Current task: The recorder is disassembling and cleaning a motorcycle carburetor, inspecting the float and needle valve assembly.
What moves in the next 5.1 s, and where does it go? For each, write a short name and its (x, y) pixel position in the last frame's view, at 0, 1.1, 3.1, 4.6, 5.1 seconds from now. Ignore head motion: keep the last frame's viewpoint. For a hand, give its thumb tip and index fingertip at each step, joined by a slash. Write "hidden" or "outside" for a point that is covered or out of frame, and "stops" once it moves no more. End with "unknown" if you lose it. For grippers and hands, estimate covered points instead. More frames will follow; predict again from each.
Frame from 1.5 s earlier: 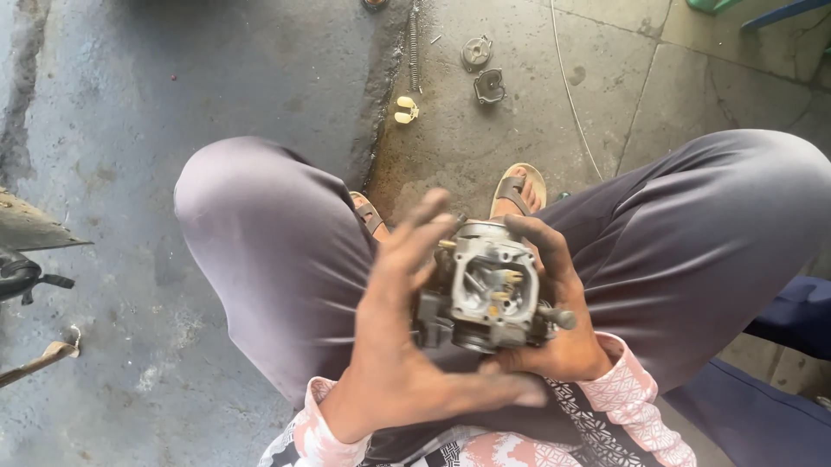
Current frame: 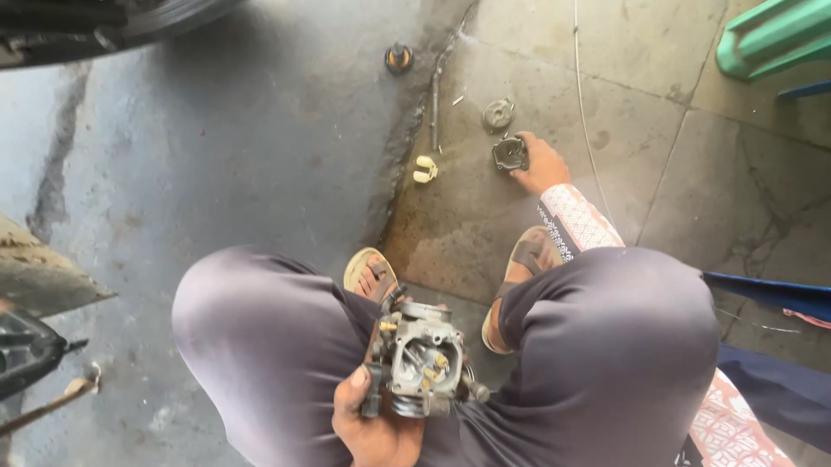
metal carburetor body: (422, 361) (421, 356) hidden (413, 372) (516, 417)
yellow plastic float: (425, 169) (425, 169) (396, 156) (479, 304) (478, 313)
dark metal float bowl: (509, 154) (477, 180) (473, 202) stops
left hand: (358, 377)/(395, 323) (361, 371)/(389, 307) unknown
right hand: (510, 173)/(519, 135) (466, 174)/(466, 167) (416, 174)/(404, 139) (530, 300)/(509, 261) (508, 286)/(456, 272)

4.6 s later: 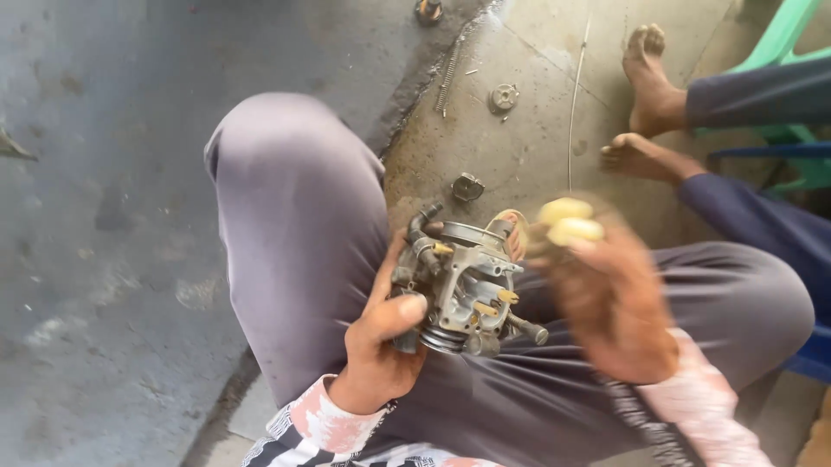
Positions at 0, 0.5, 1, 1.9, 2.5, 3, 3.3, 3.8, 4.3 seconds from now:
metal carburetor body: (464, 291) (603, 327) (417, 413) (487, 427) stops
yellow plastic float: (570, 222) (509, 219) (564, 245) (511, 301) (481, 262) (481, 262) (490, 290) (503, 312) (496, 309)
small needle valve: hidden hidden (567, 292) (525, 341) (520, 324) (516, 310) (533, 326) (545, 323) (530, 324)
left hand: (407, 298)/(441, 222) (576, 383)/(656, 305) outside/(415, 440) (525, 332)/(544, 265) (502, 293)/(500, 252) (496, 290)/(491, 251) (506, 312)/(482, 276) (521, 336)/(516, 264) (516, 352)/(524, 259)
right hand: (584, 244)/(563, 212) (550, 238)/(505, 217) (630, 257)/(577, 224) (552, 311)/(509, 291) (529, 271)/(508, 266) (529, 315)/(519, 285) (552, 326)/(540, 307) (572, 324)/(550, 315) (541, 337)/(539, 320)

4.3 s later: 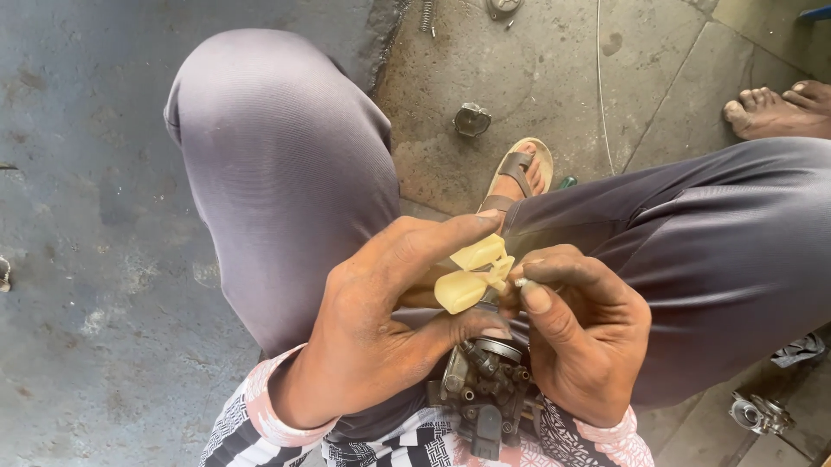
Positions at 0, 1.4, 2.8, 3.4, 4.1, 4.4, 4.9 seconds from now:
yellow plastic float: (474, 272) (479, 309) (474, 319) (470, 293) (488, 307) (491, 322) (558, 341)
left hand: (497, 323)/(488, 212) (495, 363)/(481, 252) (489, 396)/(482, 266) (489, 328)/(472, 239) (478, 330)/(488, 248) (479, 347)/(489, 258) (459, 446)/(499, 340)
right hand: (535, 295)/(531, 276) (526, 320)/(528, 301) (535, 338)/(524, 306) (516, 323)/(517, 266) (468, 360)/(511, 261) (467, 360)/(513, 271) (535, 373)/(601, 281)

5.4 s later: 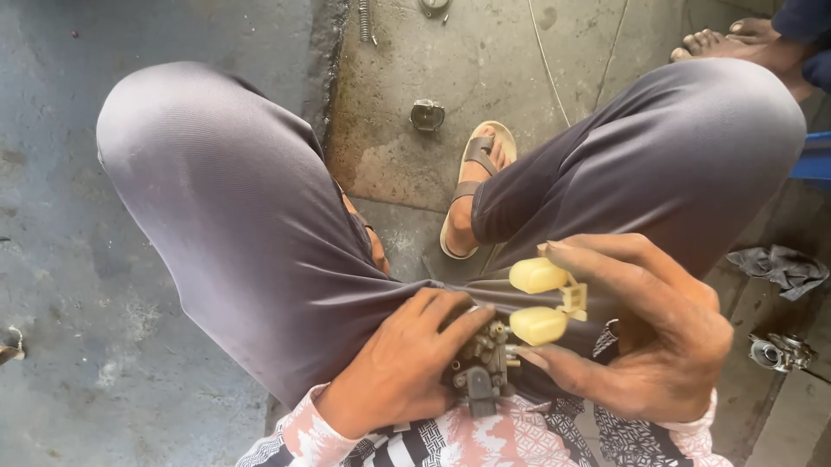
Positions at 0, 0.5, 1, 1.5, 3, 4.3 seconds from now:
metal carburetor body: (480, 363) (448, 334) (394, 372) (382, 363) (367, 340) (361, 322)
yellow plastic float: (545, 300) (639, 386) (457, 436) (440, 396) (405, 328) (411, 299)
left hand: (454, 389)/(489, 303) (447, 363)/(412, 260) (344, 466)/(406, 274) (357, 444)/(392, 283) (362, 414)/(358, 273) (345, 398)/(356, 249)
right hand: (531, 339)/(563, 240) (612, 430)/(655, 292) outside/(433, 368) (485, 423)/(419, 341) (445, 385)/(377, 278) (464, 332)/(425, 249)

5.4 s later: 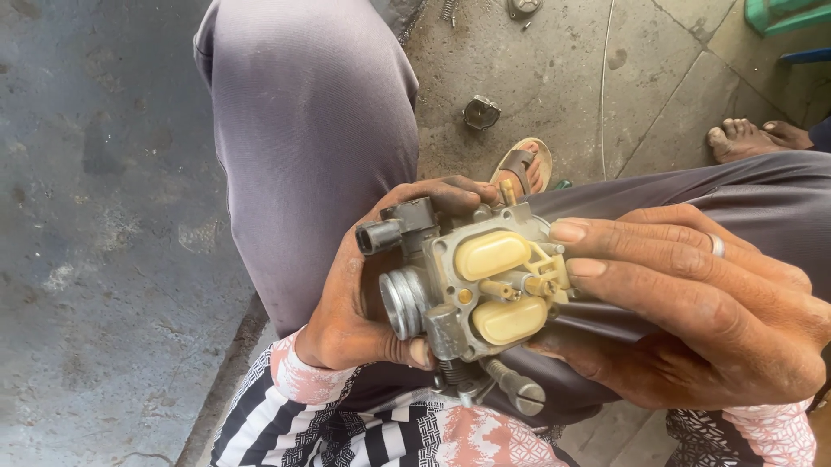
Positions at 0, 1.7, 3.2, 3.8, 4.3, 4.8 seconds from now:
metal carburetor body: (474, 292) hidden hidden (457, 226) (438, 232) (287, 223)
yellow plastic float: (509, 285) hidden hidden (451, 181) (433, 187) (253, 182)
right hand: (540, 339)/(584, 257) outside (632, 309)/(712, 256) (728, 244)/outside (730, 286)/(749, 281) (756, 370)/(740, 355)

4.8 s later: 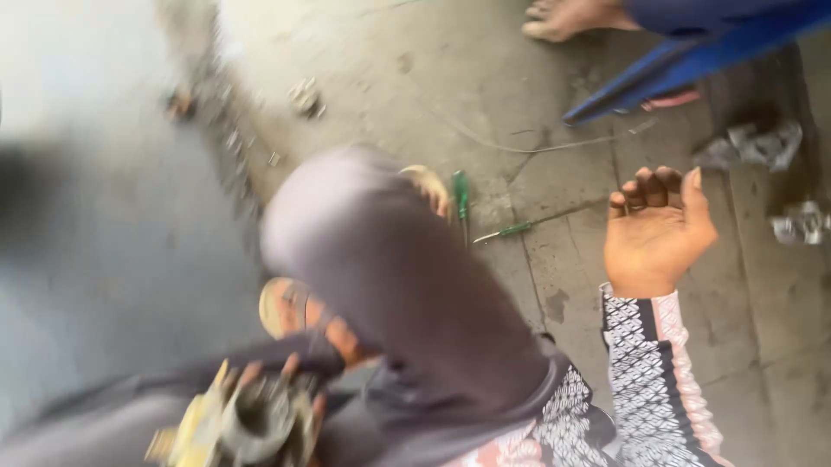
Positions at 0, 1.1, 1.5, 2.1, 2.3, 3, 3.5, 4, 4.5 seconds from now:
metal carburetor body: (247, 422) (225, 439) (224, 445) (224, 456) (239, 465) outside outside outside outside
yellow plastic float: (195, 431) (158, 445) (166, 451) (180, 460) (202, 453) outside outside outside outside
thin metal float pin: hidden (473, 234) hidden hidden hidden outside (240, 410) (221, 465) (215, 450)
left hand: (140, 454)/(179, 413) (192, 401)/(203, 382) unknown
right hand: (693, 172)/(664, 172) (472, 242)/(479, 242) (511, 368)/(506, 355) outside outside outside (258, 430)/(258, 429) outside/(227, 462) (237, 446)/(216, 432)

